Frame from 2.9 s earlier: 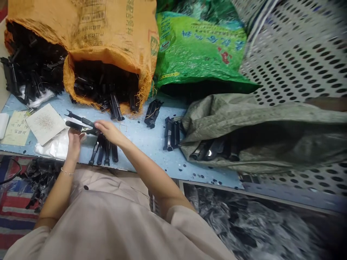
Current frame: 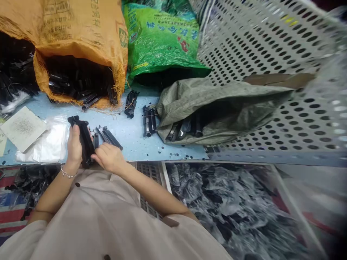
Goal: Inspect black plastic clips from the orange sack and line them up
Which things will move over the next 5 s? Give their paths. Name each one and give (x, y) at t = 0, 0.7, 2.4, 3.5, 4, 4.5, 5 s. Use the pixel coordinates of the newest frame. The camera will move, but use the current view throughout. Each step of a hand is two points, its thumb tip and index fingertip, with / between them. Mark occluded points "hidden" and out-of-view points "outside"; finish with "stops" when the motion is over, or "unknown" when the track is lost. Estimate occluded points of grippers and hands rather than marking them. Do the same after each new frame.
black plastic clip set: (83, 141) (84, 143) (80, 143) (81, 145) (68, 152) (83, 156) (80, 123)
black plastic clip set: (131, 103) (134, 103) (149, 116) (128, 139) (133, 133) stops
left hand: (74, 125)/(84, 127) (78, 132)/(72, 122) (69, 132)/(69, 129) (78, 141)/(76, 130) (65, 142)/(57, 127) (72, 149)/(71, 135) (51, 129)/(51, 133)
right hand: (85, 157)/(91, 157) (133, 115)/(140, 103) (143, 123)/(150, 116) (125, 140)/(121, 126) (83, 151)/(76, 135) (91, 157)/(85, 149) (88, 137)/(84, 130)

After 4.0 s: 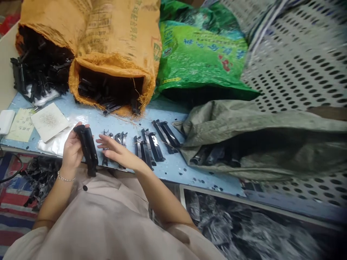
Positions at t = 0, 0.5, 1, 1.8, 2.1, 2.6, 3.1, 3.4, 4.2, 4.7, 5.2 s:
black plastic clip set: (87, 148) (98, 157) (102, 123) (122, 127) (106, 126) (115, 125) (108, 155) (110, 139) hidden hidden hidden
black plastic clip set: (107, 141) (107, 141) (107, 141) (107, 141) (107, 141) (107, 141) (107, 141) (107, 141) (107, 141) (97, 149) (100, 144)
small clear plastic bag: hidden hidden (73, 137) (93, 142) (94, 139) (98, 136) (107, 133) (112, 133) hidden hidden hidden
left hand: (86, 138)/(81, 123) (89, 147)/(91, 134) (74, 124)/(73, 128) (87, 131)/(85, 129) (88, 134)/(86, 133) (89, 133)/(90, 131) (99, 137)/(99, 123) (100, 150)/(109, 136) (61, 176)/(58, 177) (74, 149)/(75, 147) (70, 142)/(66, 142)
right hand: (102, 150)/(96, 134) (106, 159)/(102, 150) (109, 138)/(105, 131) (122, 146)/(110, 142) (110, 137)/(105, 138) (120, 138)/(110, 137) (120, 159)/(106, 167) (111, 145)/(106, 147) (161, 117)/(161, 106) (106, 141)/(98, 141) (107, 145)/(105, 137)

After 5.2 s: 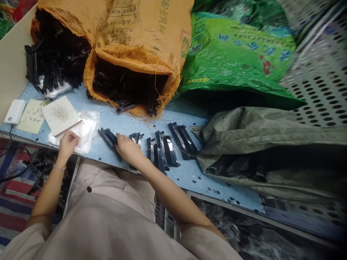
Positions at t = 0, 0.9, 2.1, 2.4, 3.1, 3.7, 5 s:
black plastic clip set: (110, 142) (101, 149) hidden hidden hidden hidden hidden
black plastic clip set: (136, 142) (136, 142) (109, 129) (97, 126) (92, 148) (90, 161) hidden
black plastic clip set: (156, 154) (156, 154) (156, 154) (156, 154) (156, 154) (156, 154) (239, 151)
small clear plastic bag: hidden hidden (86, 135) (82, 139) (83, 144) (83, 151) hidden
left hand: (80, 138)/(75, 137) (85, 144)/(86, 128) (86, 137)/(85, 138) (82, 136)/(79, 137) (77, 147)/(83, 131) (74, 167)/(79, 163) (78, 167)/(78, 168)
right hand: (118, 144)/(116, 136) (103, 155)/(103, 158) (112, 137)/(109, 138) (95, 136)/(96, 137) (93, 152)/(92, 156) (104, 155)/(100, 145) (216, 157)/(203, 141)

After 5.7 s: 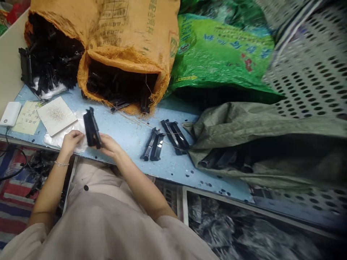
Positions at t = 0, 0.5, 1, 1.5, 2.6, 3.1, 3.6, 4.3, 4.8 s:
black plastic clip set: (92, 129) (90, 144) (91, 142) (95, 142) hidden hidden hidden hidden hidden
black plastic clip set: (153, 144) (153, 144) (153, 144) (153, 144) (113, 135) (101, 133) (123, 138) (99, 149) hidden
small clear plastic bag: (81, 139) (84, 138) (90, 137) (94, 136) hidden hidden hidden hidden hidden
small clear plastic bag: hidden hidden hidden hidden (86, 131) (88, 140) (99, 141) (94, 144) hidden
left hand: (83, 135)/(81, 136) (76, 137)/(79, 127) (92, 160)/(101, 144) (98, 162)/(99, 154) (91, 136)/(88, 137) (94, 139)/(89, 139) (89, 139)/(93, 137) (84, 168)/(90, 160) (81, 166)/(83, 165)
right hand: (94, 136)/(93, 137) (95, 147)/(96, 148) (95, 149)/(94, 149) (97, 153)/(94, 152) (108, 142)/(107, 141) (103, 141)/(101, 140) (117, 147)/(112, 146) (112, 148)/(107, 141) (183, 147)/(184, 145)

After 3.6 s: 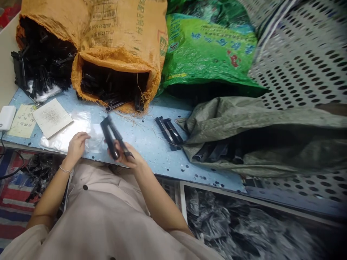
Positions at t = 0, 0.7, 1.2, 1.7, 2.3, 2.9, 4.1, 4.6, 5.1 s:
black plastic clip set: (115, 137) (85, 149) hidden hidden hidden hidden hidden hidden hidden
black plastic clip set: (169, 133) (169, 133) (169, 134) (260, 147) (102, 134) (125, 156) (99, 141) (85, 138) hidden
small clear plastic bag: hidden hidden (93, 138) (92, 140) (94, 143) (114, 136) (98, 134) (85, 134) hidden
left hand: (85, 139)/(90, 138) (80, 169)/(87, 160) (79, 167)/(81, 166) (95, 136)/(93, 137) (97, 142)/(90, 139) (105, 142)/(109, 131) (90, 145)/(92, 141) (84, 161)/(76, 160) (73, 173)/(67, 173)
right hand: (113, 146)/(108, 145) (108, 147)/(103, 141) (176, 143)/(177, 141) (228, 152)/(219, 143) (106, 146)/(104, 145) (127, 163)/(123, 163) (103, 151)/(109, 135) (90, 163)/(91, 165) (113, 104)/(112, 102)

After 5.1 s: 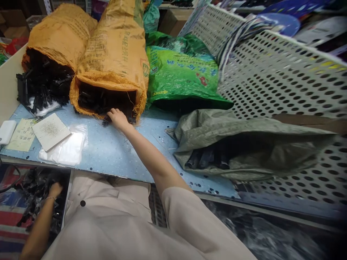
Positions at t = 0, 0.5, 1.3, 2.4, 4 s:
black plastic clip set: (107, 118) (104, 151) (111, 150) (115, 154) (115, 154)
black plastic clip set: hidden hidden hidden (109, 125) (122, 153)
left hand: (70, 187)/(64, 187) (102, 160)/(102, 150) (109, 144)/(109, 141) (102, 121)/(108, 122) (101, 134)/(100, 131)
right hand: (108, 117)/(108, 115) (109, 154)/(108, 148) (120, 123)/(121, 125) (113, 139)/(113, 139) (103, 113)/(103, 119)

